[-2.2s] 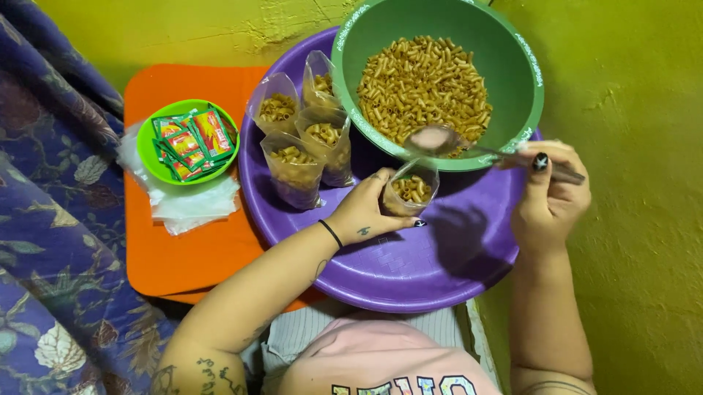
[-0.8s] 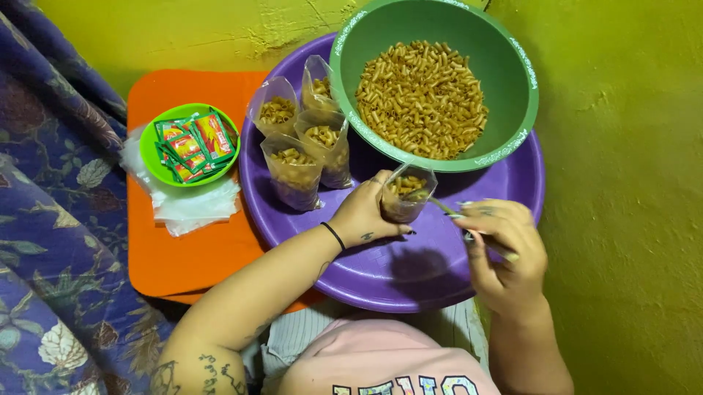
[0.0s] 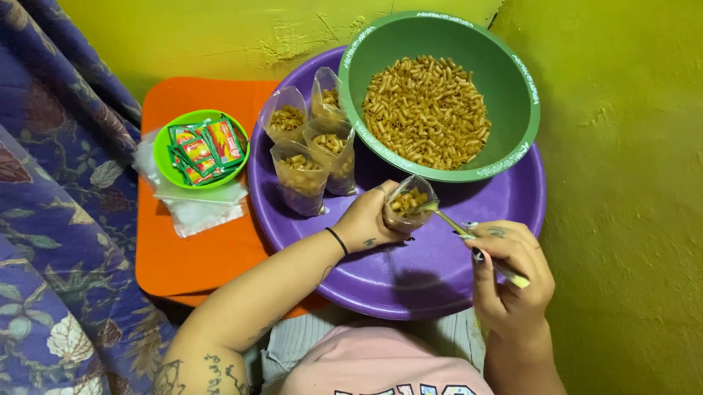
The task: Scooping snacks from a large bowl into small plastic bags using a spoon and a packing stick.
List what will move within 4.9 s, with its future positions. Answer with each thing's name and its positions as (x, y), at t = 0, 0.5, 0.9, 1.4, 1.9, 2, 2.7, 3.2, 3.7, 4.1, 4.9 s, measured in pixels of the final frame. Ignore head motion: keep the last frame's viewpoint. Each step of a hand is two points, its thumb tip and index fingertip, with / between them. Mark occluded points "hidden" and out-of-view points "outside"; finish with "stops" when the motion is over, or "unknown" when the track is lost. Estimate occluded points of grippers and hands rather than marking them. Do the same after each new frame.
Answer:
metal spoon: (461, 232) (438, 215) (431, 205) (446, 207) (428, 208) (429, 210) (439, 211) (427, 210) (436, 212) (446, 210) (434, 208)
right hand: (482, 253)/(471, 245) (453, 235)/(449, 231) (441, 216)/(440, 215) (463, 223)/(456, 219) (436, 217)/(432, 218) (442, 219)/(437, 218) (451, 227)/(446, 222) (442, 220)/(436, 221) (453, 224)/(445, 224) (459, 222)/(455, 220) (444, 221)/(440, 219)

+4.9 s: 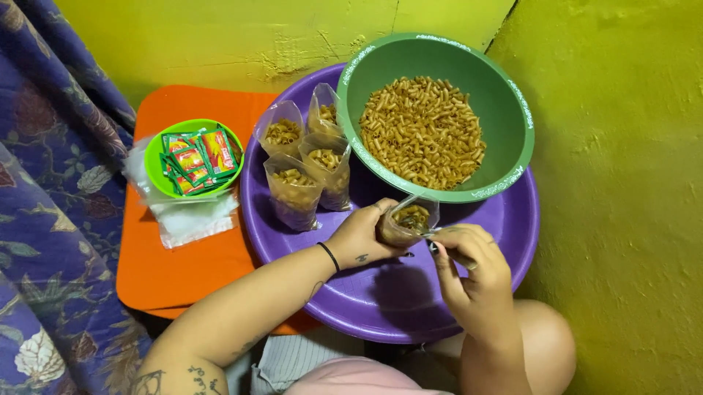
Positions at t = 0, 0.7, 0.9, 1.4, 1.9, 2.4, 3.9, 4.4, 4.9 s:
metal spoon: (428, 233) (433, 231) (442, 234) (429, 235) (439, 232) (447, 237) (430, 239) (444, 238) (432, 234)
right hand: (438, 246)/(434, 244) (445, 245)/(437, 242) (456, 246)/(453, 246) (437, 251)/(432, 245) (446, 246)/(440, 242) (462, 255)/(452, 246) (440, 249)/(434, 244) (463, 252)/(453, 249) (442, 246)/(440, 246)

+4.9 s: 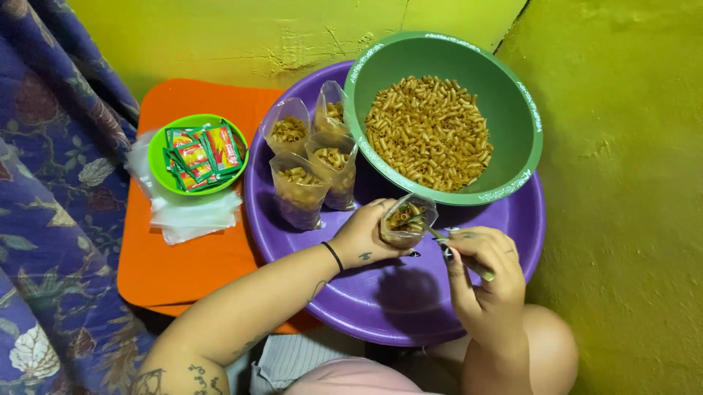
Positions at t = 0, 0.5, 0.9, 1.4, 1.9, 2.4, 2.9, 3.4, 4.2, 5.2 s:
metal spoon: (440, 237) (449, 241) (450, 248) (444, 236) (460, 244) (512, 170) (466, 182) (460, 177) (475, 201) (445, 245)
left hand: (414, 253)/(412, 214) (414, 252)/(413, 212) (413, 258)/(412, 216) (417, 258)/(414, 212) (415, 265)/(400, 213) (413, 265)/(404, 213) (409, 255)/(394, 207) (392, 258)/(389, 199) (405, 270)/(402, 207) (413, 265)/(409, 220)
right hand: (450, 250)/(448, 249) (466, 259)/(456, 252) (470, 265)/(462, 260) (449, 251)/(444, 248) (476, 260)/(470, 256) (554, 177)/(546, 172) (492, 177)/(481, 181) (490, 170)/(478, 173) (533, 224)/(518, 213) (467, 260)/(456, 254)

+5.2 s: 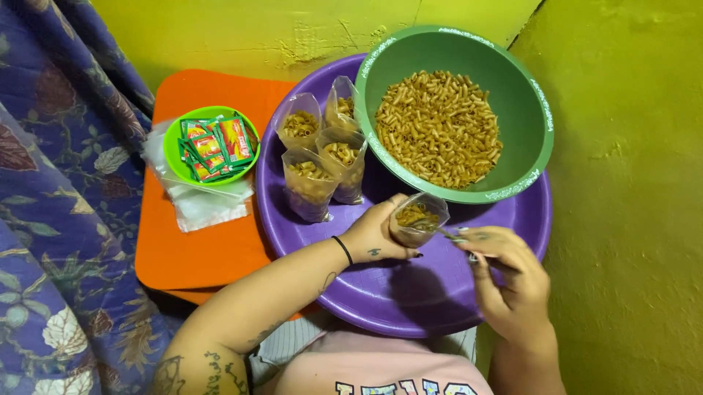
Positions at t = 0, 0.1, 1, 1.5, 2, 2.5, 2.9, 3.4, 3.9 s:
metal spoon: (453, 238) (474, 235) (446, 237) (457, 237) (448, 243) (456, 241) (458, 245) (448, 248) (450, 248)
right hand: (474, 254)/(463, 247) (490, 253)/(481, 246) (464, 254)/(456, 248) (476, 252)/(474, 250) (465, 256)/(459, 251) (477, 262)/(468, 254) (475, 264)/(467, 255) (461, 266)/(454, 259) (462, 265)/(458, 257)

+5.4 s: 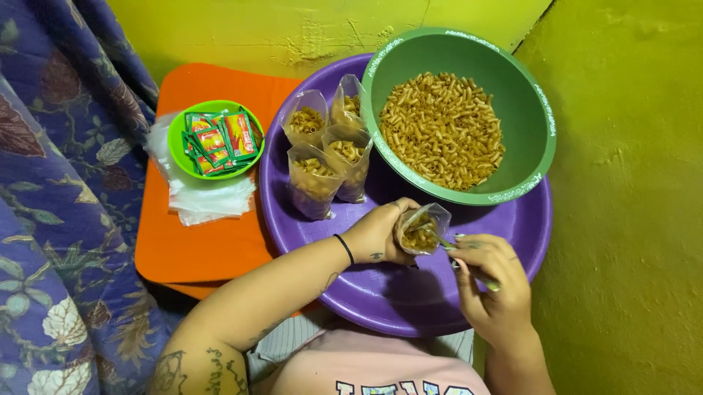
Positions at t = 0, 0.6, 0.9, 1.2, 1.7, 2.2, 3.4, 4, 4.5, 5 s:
metal spoon: (447, 245) (465, 241) (467, 242) (452, 242) (467, 242) (475, 246) (526, 164) (483, 167) (504, 182) (449, 247)
right hand: (458, 262)/(452, 256) (481, 258)/(473, 255) (485, 260)/(476, 254) (465, 261)/(459, 254) (486, 262)/(476, 256) (489, 262)/(486, 261) (564, 164)/(553, 165) (511, 154)/(500, 160) (547, 173)/(538, 177) (454, 263)/(453, 258)

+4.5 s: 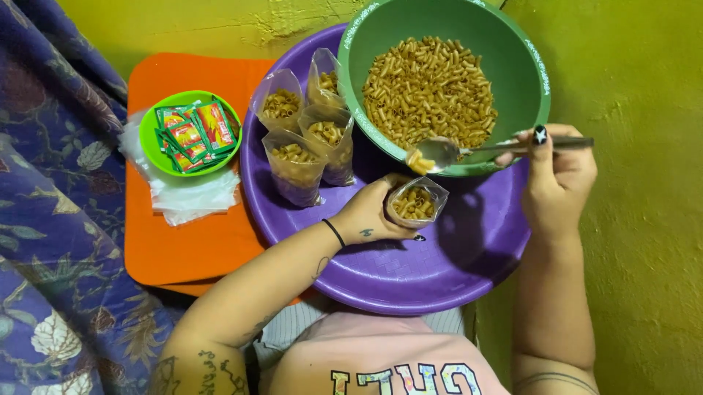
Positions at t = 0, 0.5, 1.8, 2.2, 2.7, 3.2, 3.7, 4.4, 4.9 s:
metal spoon: (494, 148) (440, 222) (450, 227) (452, 226) (436, 224) (443, 227) (464, 229) (448, 221) (458, 217)
left hand: (417, 238)/(414, 184) (414, 236)/(415, 188) (409, 238)/(422, 200) (410, 239)/(420, 198) (412, 245)/(417, 199) (413, 243)/(416, 194) (413, 247)/(417, 197) (409, 236)/(420, 194) (417, 223)/(420, 187)
right hand: (540, 134)/(531, 139) (446, 239)/(444, 234) (473, 248)/(462, 238) (471, 249)/(461, 238) (453, 235)/(446, 233) (461, 242)/(451, 234) (482, 243)/(478, 238) (466, 235)/(460, 229) (474, 229)/(466, 225)

